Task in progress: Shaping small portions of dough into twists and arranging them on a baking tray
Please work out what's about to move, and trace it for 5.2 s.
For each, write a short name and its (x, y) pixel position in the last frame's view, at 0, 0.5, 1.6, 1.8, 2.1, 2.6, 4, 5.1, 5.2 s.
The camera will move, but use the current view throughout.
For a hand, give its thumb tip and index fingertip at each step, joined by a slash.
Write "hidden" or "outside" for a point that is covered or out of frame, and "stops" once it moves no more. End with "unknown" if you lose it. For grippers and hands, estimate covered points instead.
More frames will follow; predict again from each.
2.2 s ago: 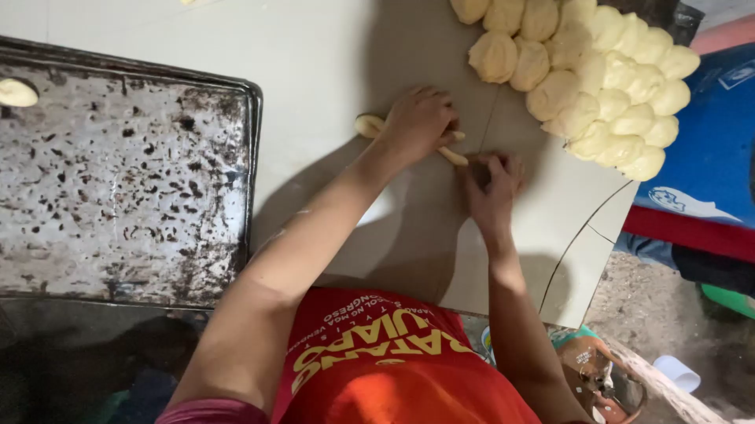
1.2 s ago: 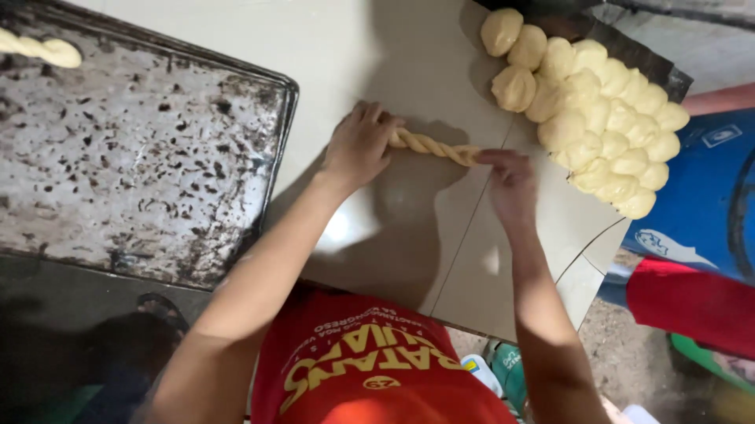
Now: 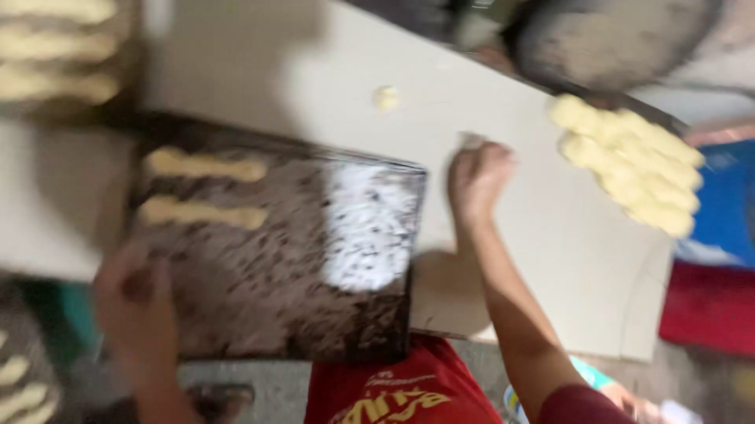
pale yellow dough piece: (578, 150) (600, 193) (557, 250) (567, 279) (544, 245) (532, 277) (517, 305) (524, 311) (524, 326)
left hand: (159, 266)/(140, 248) (409, 253)/(415, 232) (570, 218)/(563, 191) (561, 271)/(561, 243) (544, 229)/(553, 205) (571, 241)/(581, 219) (499, 329)/(493, 299) (518, 272)/(515, 250) (522, 300)/(523, 278)
right hand: (476, 153)/(475, 157) (608, 217)/(617, 221) (543, 239)/(547, 215) (529, 316)/(553, 271) (551, 250)/(576, 209) (597, 232)/(612, 216) (567, 338)/(589, 309) (542, 288)/(566, 260) (526, 341)/(556, 295)

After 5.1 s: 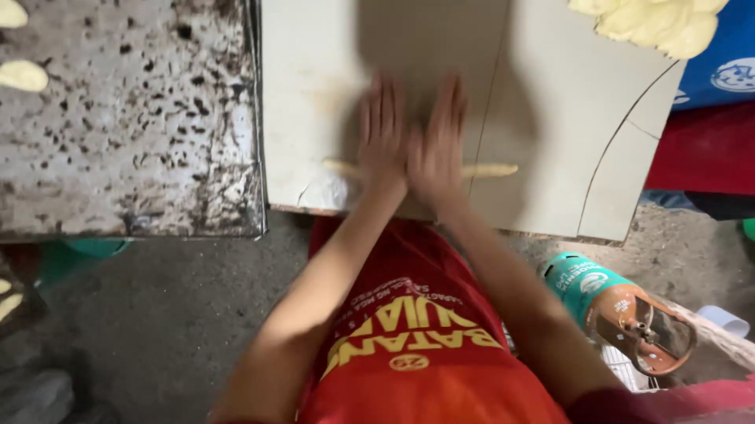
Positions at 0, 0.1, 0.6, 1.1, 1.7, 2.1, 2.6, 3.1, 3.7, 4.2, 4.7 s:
pale yellow dough piece: (420, 171) (416, 188) (435, 150) (447, 132) (445, 116) (448, 97) (431, 150) (439, 121) (463, 92) (450, 146) (449, 153)
left hand: (409, 119)/(394, 84) (408, 154)/(396, 118) (373, 75)/(350, 28) (363, 61)/(344, 10) (397, 110)/(392, 59) (369, 44)/outside (427, 191)/(427, 151) (389, 131)/(373, 77) (362, 35)/outside (462, 92)/(469, 48) (394, 116)/(368, 74)
right hand: (414, 127)/(449, 83) (398, 200)/(442, 138) (510, 103)/(571, 64) (551, 77)/(606, 48) (455, 121)/(494, 73) (558, 54)/(630, 39) (405, 209)/(432, 154) (480, 135)/(536, 92) (579, 68)/(630, 40) (465, 90)/(498, 45) (513, 142)/(557, 107)

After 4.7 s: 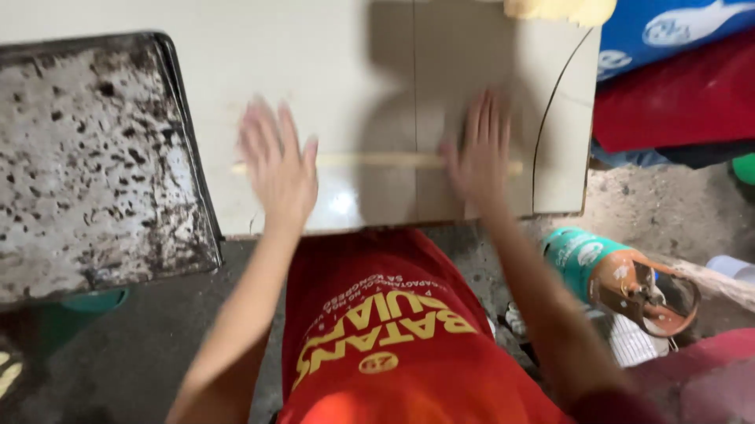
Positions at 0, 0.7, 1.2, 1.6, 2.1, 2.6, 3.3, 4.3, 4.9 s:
pale yellow dough piece: (380, 160) (372, 176) (411, 159) (355, 155) (336, 153) (329, 113) (331, 60) (352, 61) (330, 63)
left hand: (318, 135)/(282, 102) (349, 188)/(314, 133) (406, 194)/(394, 175) (325, 185)/(310, 178) (283, 152)/(266, 147) (240, 42)/(234, 35) outside (374, 25)/(373, 20) (267, 82)/(249, 56)
right hand: (441, 139)/(477, 97) (506, 201)/(567, 165) (588, 141)/(594, 134) (433, 118)/(443, 104) (328, 177)/(323, 132) (335, 93)/(327, 36) (322, 44)/outside (382, 59)/(379, 52) (336, 47)/(347, 32)

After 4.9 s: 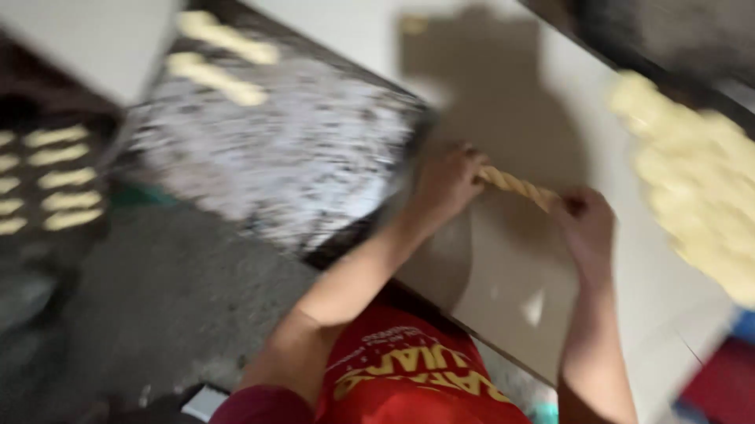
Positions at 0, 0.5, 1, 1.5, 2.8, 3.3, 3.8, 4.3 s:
pale yellow dough piece: (516, 186) (223, 109) (215, 117) stops
pale yellow dough piece: (655, 162) (655, 162) (655, 162) (668, 184) (552, 249) (521, 249) (514, 291) (503, 287)
left hand: (482, 183)/(485, 160) (130, 78)/(118, 55) (152, 109)/(148, 112) (410, 163)/(416, 137) (574, 228)/(595, 201) (505, 236)/(519, 209) (542, 285)/(554, 259) (477, 259)/(486, 231)
right hand: (553, 200)/(564, 193) (221, 115)/(227, 126) (547, 129)/(559, 130) (666, 196)/(687, 193) (561, 229)/(600, 211) (562, 295)/(587, 272) (537, 286)/(570, 266) (557, 323)/(599, 311)

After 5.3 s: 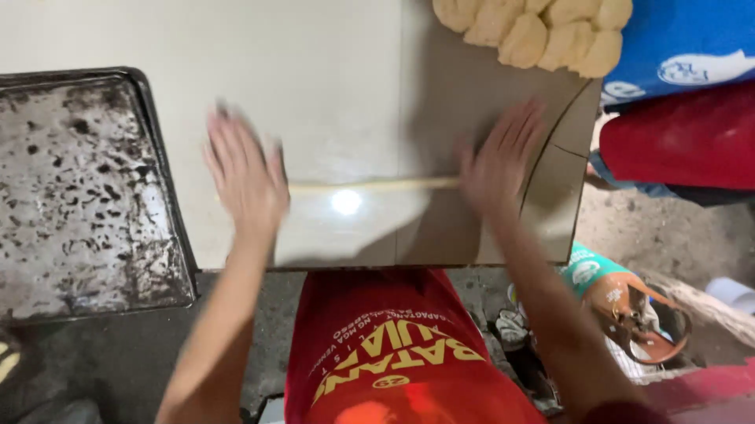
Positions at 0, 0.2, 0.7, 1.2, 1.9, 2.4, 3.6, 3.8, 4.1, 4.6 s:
pale yellow dough piece: (372, 185) (364, 199) (344, 166) (359, 158) (333, 193) (351, 209) (361, 167) (357, 201) (355, 184) (380, 209)
left hand: (282, 145)/(239, 116) (266, 184)/(238, 151) (314, 155)/(271, 112) (256, 115)/(202, 75) (307, 207)/(278, 166) (248, 195)/(219, 158) (277, 141)/(234, 102) (267, 204)/(236, 167) (256, 213)/(211, 176) (385, 226)/(376, 212)
right hand: (460, 133)/(516, 104) (454, 187)/(493, 147) (366, 165)/(392, 117) (486, 102)/(545, 89) (342, 230)/(363, 179) (426, 220)/(470, 187) (446, 144)/(482, 109) (426, 212)/(461, 173) (454, 186)/(502, 153) (526, 215)/(529, 226)

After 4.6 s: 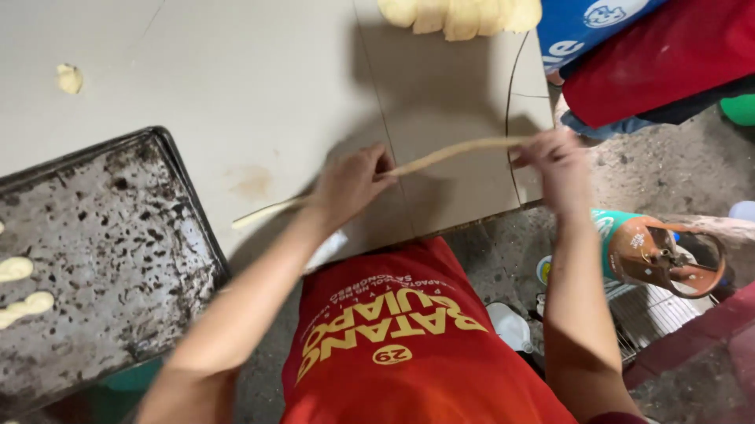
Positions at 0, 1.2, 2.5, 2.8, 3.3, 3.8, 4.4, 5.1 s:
pale yellow dough piece: (389, 173) (302, 179) (301, 84) (315, 85) (304, 85) (297, 87) (14, 350) outside
left hand: (398, 183)/(387, 173) (247, 173)/(223, 172) (290, 57)/(294, 55) (337, 64)/(329, 60) (326, 55)/(326, 52) (265, 113)/(246, 91) outside outside
right hand: (515, 140)/(520, 149) (280, 217)/(274, 164) (327, 61)/(333, 26) (361, 70)/(365, 67) (327, 87)/(320, 77) (345, 46)/(341, 41) (50, 325)/(67, 317) (290, 51)/(299, 40)

